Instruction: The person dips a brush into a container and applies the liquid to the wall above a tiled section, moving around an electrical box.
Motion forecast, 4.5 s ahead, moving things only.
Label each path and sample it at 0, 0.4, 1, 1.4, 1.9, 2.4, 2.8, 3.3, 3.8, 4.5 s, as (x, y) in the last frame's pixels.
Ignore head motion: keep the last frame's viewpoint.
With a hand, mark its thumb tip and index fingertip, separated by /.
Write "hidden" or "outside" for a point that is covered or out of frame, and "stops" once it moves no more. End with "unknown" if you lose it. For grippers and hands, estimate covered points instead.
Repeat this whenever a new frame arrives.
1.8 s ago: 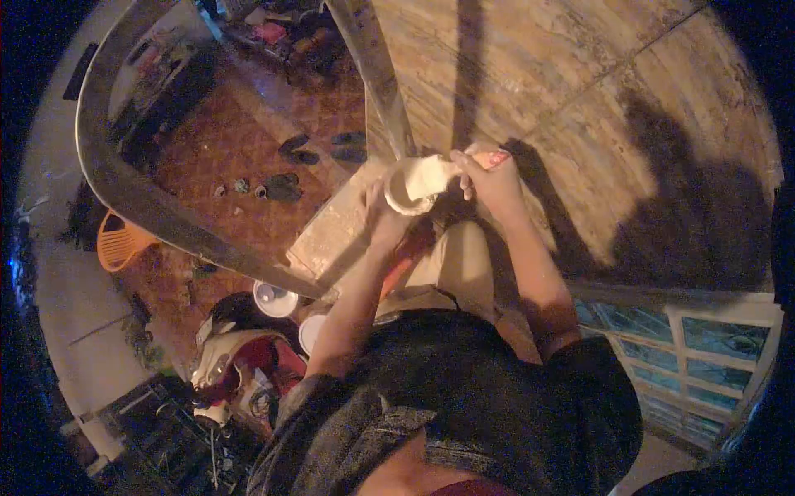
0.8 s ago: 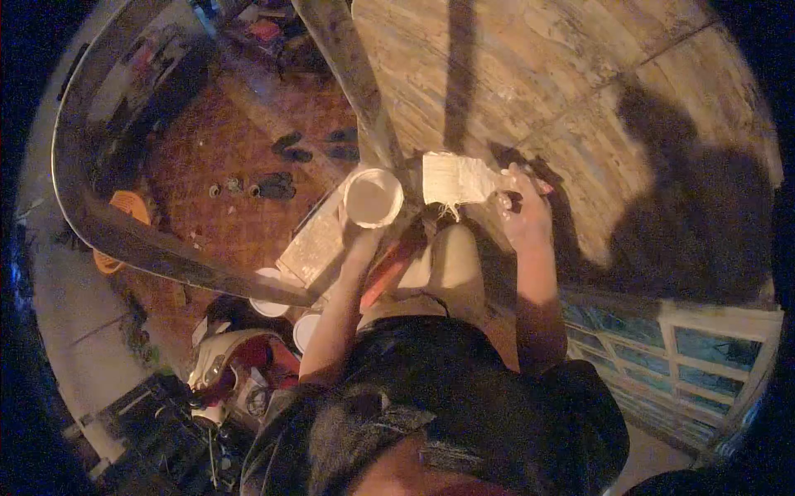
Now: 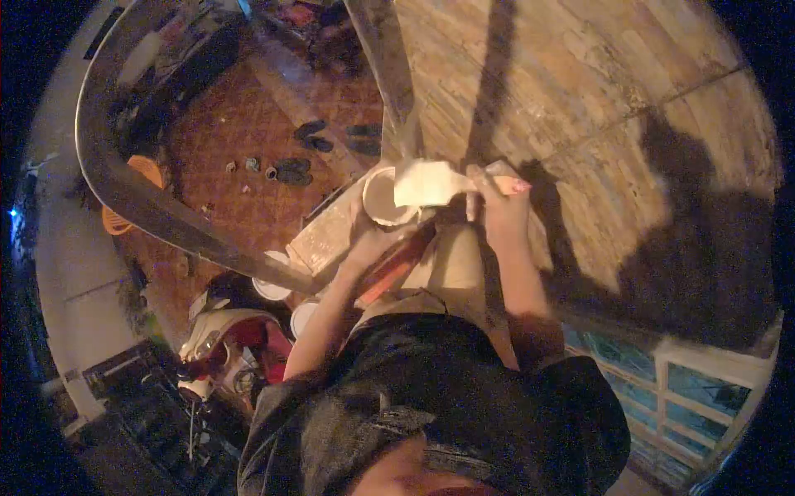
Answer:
wide paintbrush with red-tipped handle: (448, 184) (455, 190) (588, 103) (668, 10) hidden hidden hidden hidden hidden hidden
left hand: (410, 228)/(365, 185) (359, 246)/(346, 213) (153, 83)/(168, 39) (169, 16)/(154, 7) (171, 30)/(161, 7) (194, 72)/(188, 31) (171, 35)/(189, 7) (155, 25)/(181, 11) (182, 42)/(181, 11) (191, 44)/(187, 12)
right hand: (471, 171)/(474, 179) (489, 187)/(486, 180) (656, 80)/(635, 89) unknown

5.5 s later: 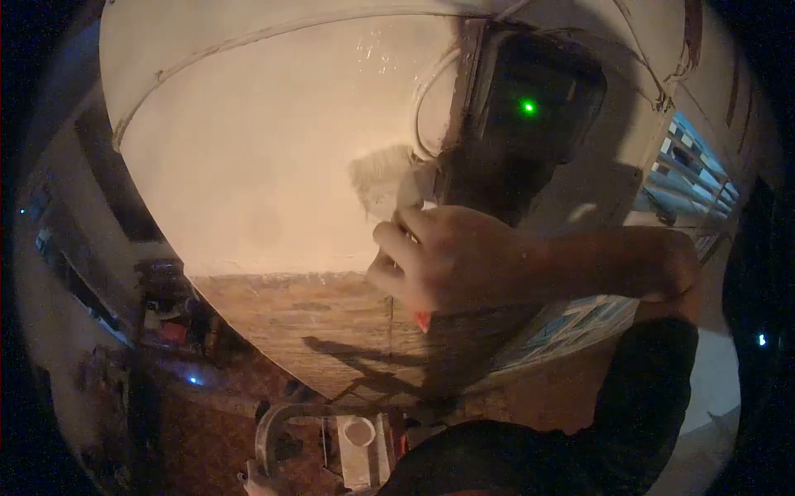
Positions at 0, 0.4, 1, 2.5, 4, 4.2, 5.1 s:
wide paintbrush with red-tipped handle: (395, 198) (394, 245) (381, 219) (384, 263) (403, 224) (408, 230) (413, 231)
left hand: (269, 467)/(245, 454) (278, 467)/(250, 458) (258, 475)/(248, 454) (276, 467)/(248, 456) outside/(353, 495) outside (378, 493)/outside
right hand: (411, 280)/(409, 262) (409, 301)/(411, 288) (374, 265)/(391, 251) (395, 320)/(393, 301) (418, 318)/(406, 287) (418, 311)/(409, 286) (425, 322)/(420, 299)

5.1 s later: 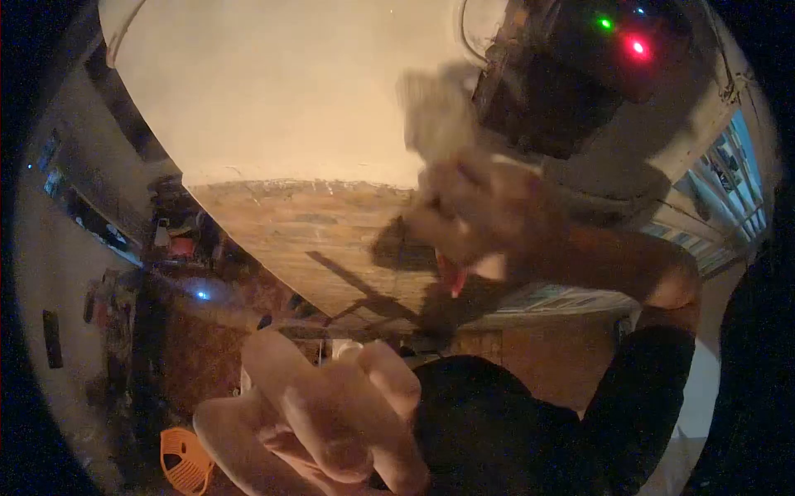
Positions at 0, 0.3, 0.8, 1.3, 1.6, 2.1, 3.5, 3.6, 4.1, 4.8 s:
wide paintbrush with red-tipped handle: (443, 136) (447, 171) (448, 107) (453, 72) (419, 183) (404, 183) (400, 157) (394, 190) (386, 187) (426, 111)
left hand: outside outside (403, 439)/(434, 435) (428, 453)/(488, 494) (421, 482)/outside (405, 470)/outside (279, 341)/(262, 328) stops
right hand: (442, 253)/(440, 224) (445, 258)/(441, 242) (442, 241)/(439, 207) (423, 180)/(441, 158) (405, 237)/(417, 219) (406, 250)/(417, 228) (397, 217)/(402, 211) (396, 255)/(400, 245) (383, 215)/(386, 200) (422, 186)/(433, 170)

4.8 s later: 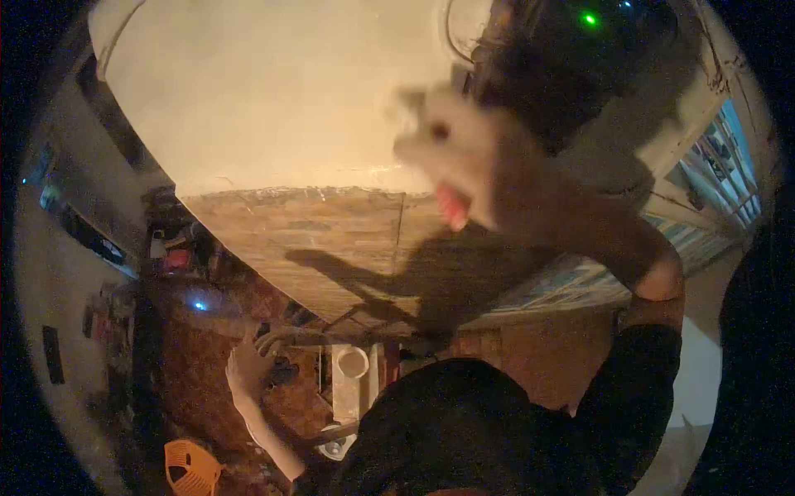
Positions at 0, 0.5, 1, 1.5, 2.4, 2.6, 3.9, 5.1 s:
wide paintbrush with red-tipped handle: (414, 114) (429, 179) (509, 219) (454, 165) (406, 234) (403, 207) (406, 205) (411, 167)
right hand: (412, 188)/(422, 173) (441, 263)/(439, 248) (486, 188)/(492, 195) (445, 244)/(450, 237) (404, 286)/(404, 270) (400, 284)/(399, 261) (401, 275)/(396, 255) (410, 221)/(395, 209)

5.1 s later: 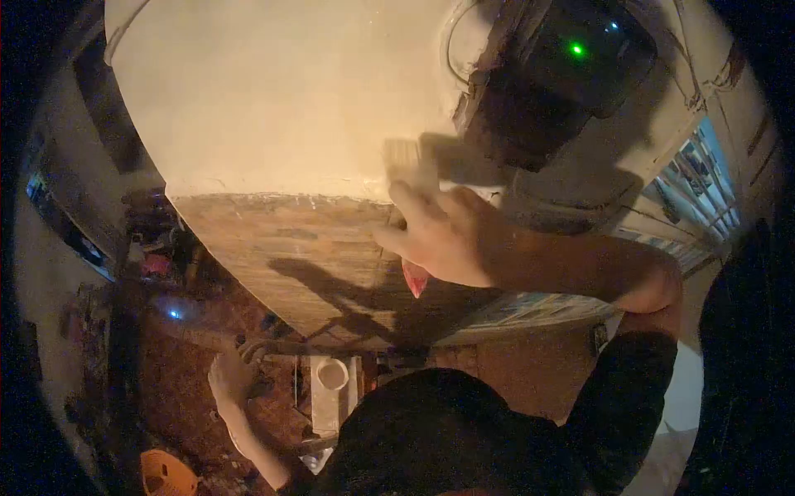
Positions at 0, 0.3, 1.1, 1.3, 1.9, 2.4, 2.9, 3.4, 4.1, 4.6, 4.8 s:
wide paintbrush with red-tipped handle: (409, 177) (425, 105) (426, 138) (413, 91) (394, 101) (400, 121) (368, 97) (361, 62) (388, 114) (362, 113) outside
right hand: (405, 228)/(393, 216) (389, 199)/(402, 180) (375, 202)/(402, 204) (361, 184)/(387, 170) (348, 174)/(368, 170) (352, 183)/(371, 174) (307, 192)/(339, 153) (293, 163)/(328, 118) (320, 200)/(355, 168) (342, 151)/(333, 130) outside

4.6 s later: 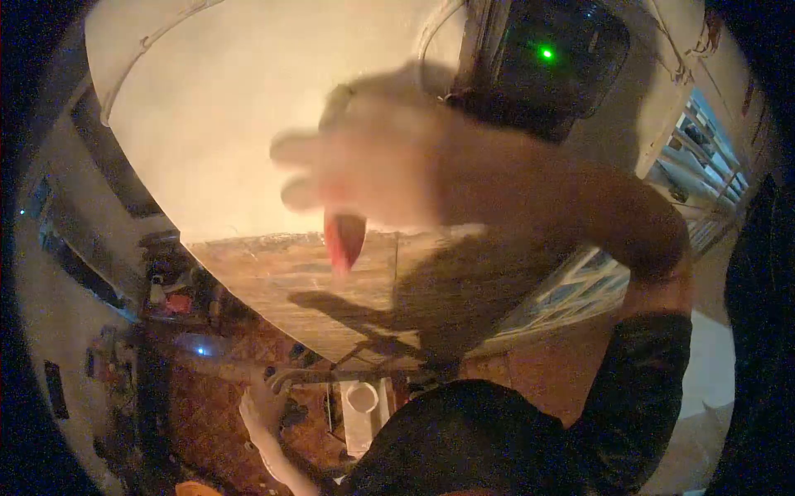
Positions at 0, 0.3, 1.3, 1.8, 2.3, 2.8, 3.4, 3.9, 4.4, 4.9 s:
wide paintbrush with red-tipped handle: (344, 161) (403, 14) (387, 80) (361, 150) (337, 150) (336, 121) (373, 96) (374, 80) (349, 112) (327, 42)
right hand: (331, 199)/(321, 181) (361, 16)/(386, 12) (401, 169)/(399, 146) (330, 172)/(349, 143) (335, 208)/(357, 195) (333, 183)/(331, 159) (347, 173)/(369, 134) (391, 185)/(381, 168) (364, 184)/(366, 167) (336, 145)/(356, 104)

